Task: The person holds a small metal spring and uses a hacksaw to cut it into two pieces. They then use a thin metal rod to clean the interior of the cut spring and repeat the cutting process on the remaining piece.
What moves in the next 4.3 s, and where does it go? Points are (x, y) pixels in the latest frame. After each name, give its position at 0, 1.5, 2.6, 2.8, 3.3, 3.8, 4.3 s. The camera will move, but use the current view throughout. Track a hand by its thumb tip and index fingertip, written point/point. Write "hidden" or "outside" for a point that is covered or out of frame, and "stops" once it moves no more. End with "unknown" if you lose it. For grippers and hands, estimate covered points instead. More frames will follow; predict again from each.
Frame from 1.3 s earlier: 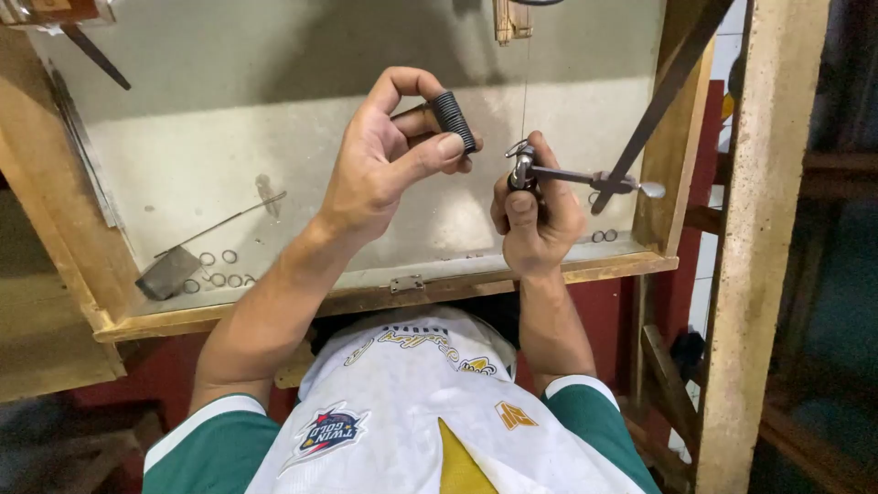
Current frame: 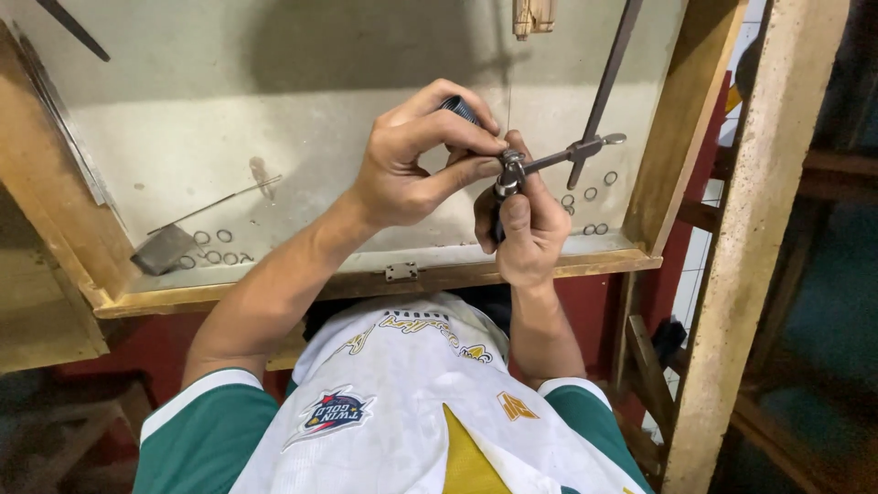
black coiled metal spring: (462, 113) (538, 169) (430, 112) (422, 111) (447, 156) (456, 150) (482, 154)
jeweler's saw with black handle: (576, 130) (677, 201) (613, 175) stops
left hand: (499, 164)/(497, 149) (554, 196)/(564, 193) (430, 108)/(421, 96) (418, 93)/(414, 90) (459, 142)/(464, 138) (449, 125)/(450, 118) (454, 162)/(450, 146)
right hand: (516, 198)/(515, 141) (600, 246)/(629, 211) outside (435, 39)/(401, 6) (484, 139)/(472, 134) (445, 173)/(455, 152) (471, 163)/(481, 132)

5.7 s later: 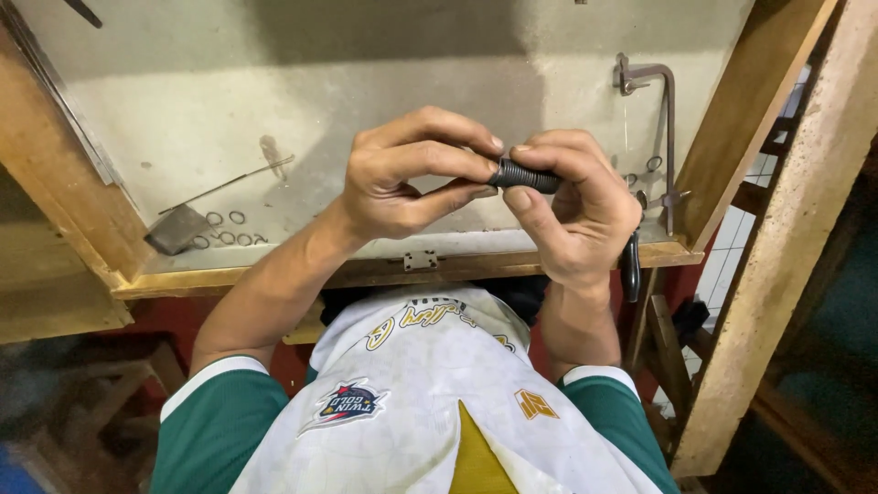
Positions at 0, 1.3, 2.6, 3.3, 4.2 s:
black coiled metal spring: (524, 176) (522, 182) (522, 187) (519, 192) (517, 197)
left hand: (500, 182)/(494, 179) (495, 191)/(495, 187) (496, 193)/(489, 193) (496, 199)/(491, 201) (487, 207)/(488, 210)
right hand: (508, 187)/(523, 153) (511, 193)/(532, 168) (509, 196)/(530, 172) (507, 201)/(529, 177) (507, 207)/(525, 182)

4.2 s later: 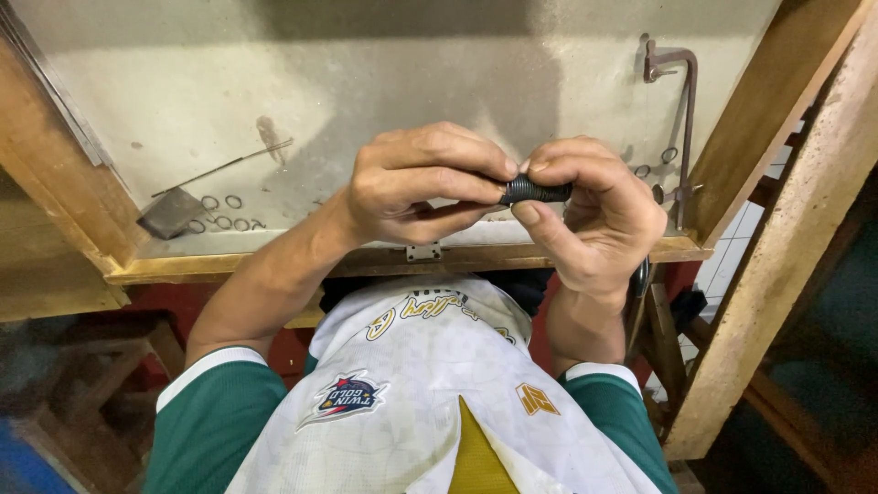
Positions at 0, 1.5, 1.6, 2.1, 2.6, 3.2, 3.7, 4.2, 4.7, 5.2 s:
black coiled metal spring: (534, 191) (527, 150) (527, 153) (527, 172) (524, 135) (524, 126) stops
thin metal rod (needle file): hidden hidden hidden (735, 325) (672, 301) (662, 298) (663, 305) (655, 309) (627, 311) (655, 311)
left hand: (502, 201)/(503, 205) (496, 165)/(489, 162) (493, 170)/(486, 165) (489, 195)/(487, 184) (491, 150)/(486, 142) (491, 145)/(486, 140) (491, 150)/(487, 143) (493, 152)/(489, 146) stops
right hand: (521, 200)/(541, 174) outside (866, 134)/(849, 153) (585, 247)/(608, 245) (537, 186)/(568, 194) (529, 175)/(560, 182) (526, 176)/(558, 184) (528, 182)/(559, 188) (526, 182)/(551, 188) (530, 181)/(553, 184)

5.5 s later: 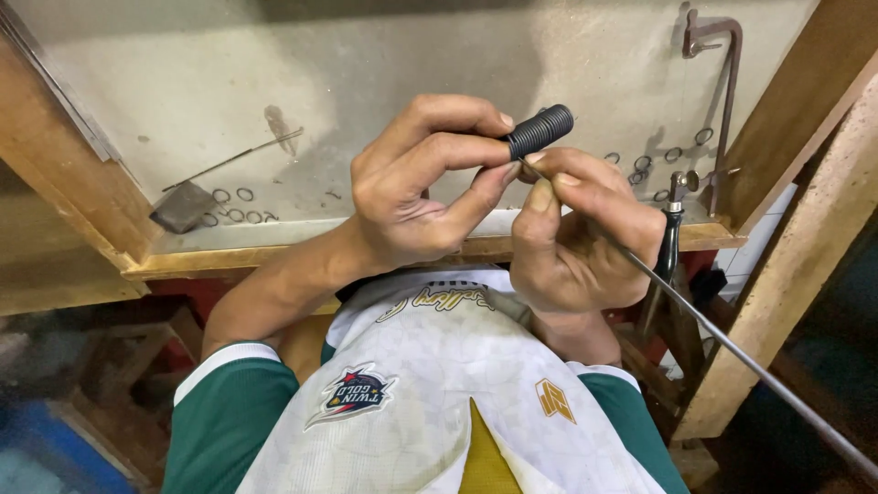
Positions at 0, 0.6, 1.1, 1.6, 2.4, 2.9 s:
black coiled metal spring: (539, 132) (527, 123) (555, 156) (541, 220) (498, 260) (496, 249)
thin metal rod (needle file): (700, 318) (632, 326) (743, 304) (612, 287) (541, 326) (538, 314)
left hand: (510, 160)/(506, 154) (502, 148)/(498, 146) (524, 169)/(515, 161) (512, 213)/(508, 208) (480, 250)/(483, 237) (478, 237)/(479, 224)
right hand: (547, 186)/(576, 190) (538, 187)/(564, 195) (664, 210)/(673, 190) (543, 242)/(583, 215) (479, 268)/(536, 275) (479, 255)/(530, 256)

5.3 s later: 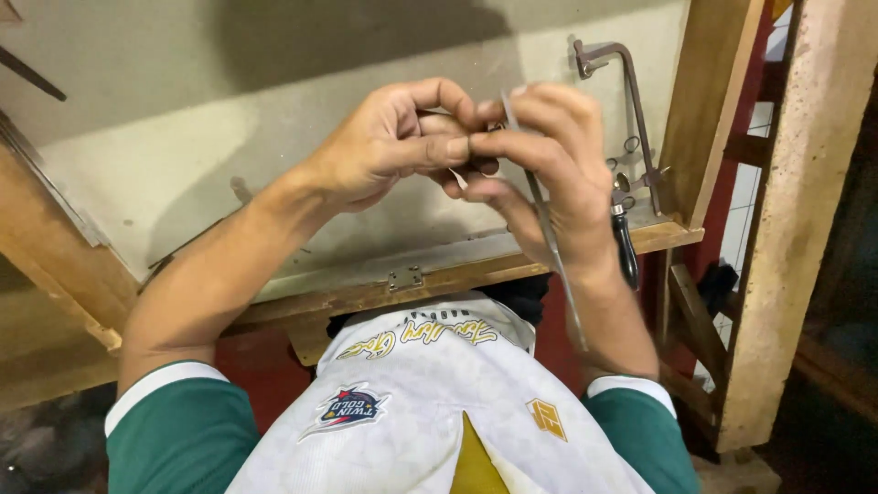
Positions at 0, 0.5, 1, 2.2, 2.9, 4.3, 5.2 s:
black coiled metal spring: (483, 148) (478, 123) (475, 59) (483, 8) (471, 0) stops
jeweler's saw with black handle: (638, 151) (638, 151) (638, 151) (619, 0) outside outside outside
left hand: (463, 148)/(472, 127) (471, 139)/(493, 98) (465, 72)/(449, 29) (474, 31)/outside (475, 29)/(468, 1) (460, 17)/(451, 11) (467, 22)/(447, 10)

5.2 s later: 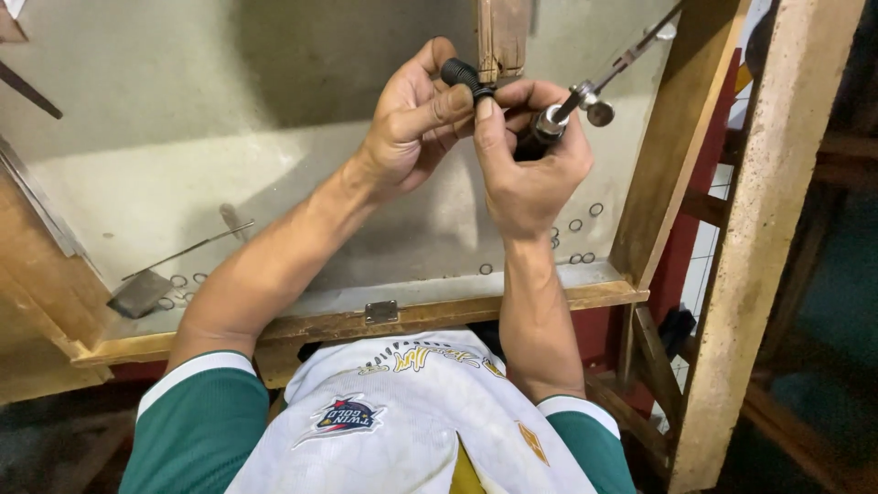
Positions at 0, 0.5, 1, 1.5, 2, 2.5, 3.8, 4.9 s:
jeweler's saw with black handle: (610, 75) (606, 82) (617, 79) (630, 107) (602, 65) (577, 167) (531, 101) (510, 150)
left hand: (467, 96)/(449, 79) (466, 90)/(456, 84) (469, 85)/(450, 74) (478, 91)/(452, 74) (475, 88)/(464, 64) (473, 86)/(465, 54) (478, 88)/(488, 53) (474, 87)/(477, 50)
right hand: (487, 101)/(503, 100) (491, 100)/(505, 94) (494, 95)/(509, 89) (536, 139)/(549, 106) (496, 107)/(517, 100) (508, 198)/(538, 156) (545, 155)/(542, 126) (480, 204)/(500, 165)

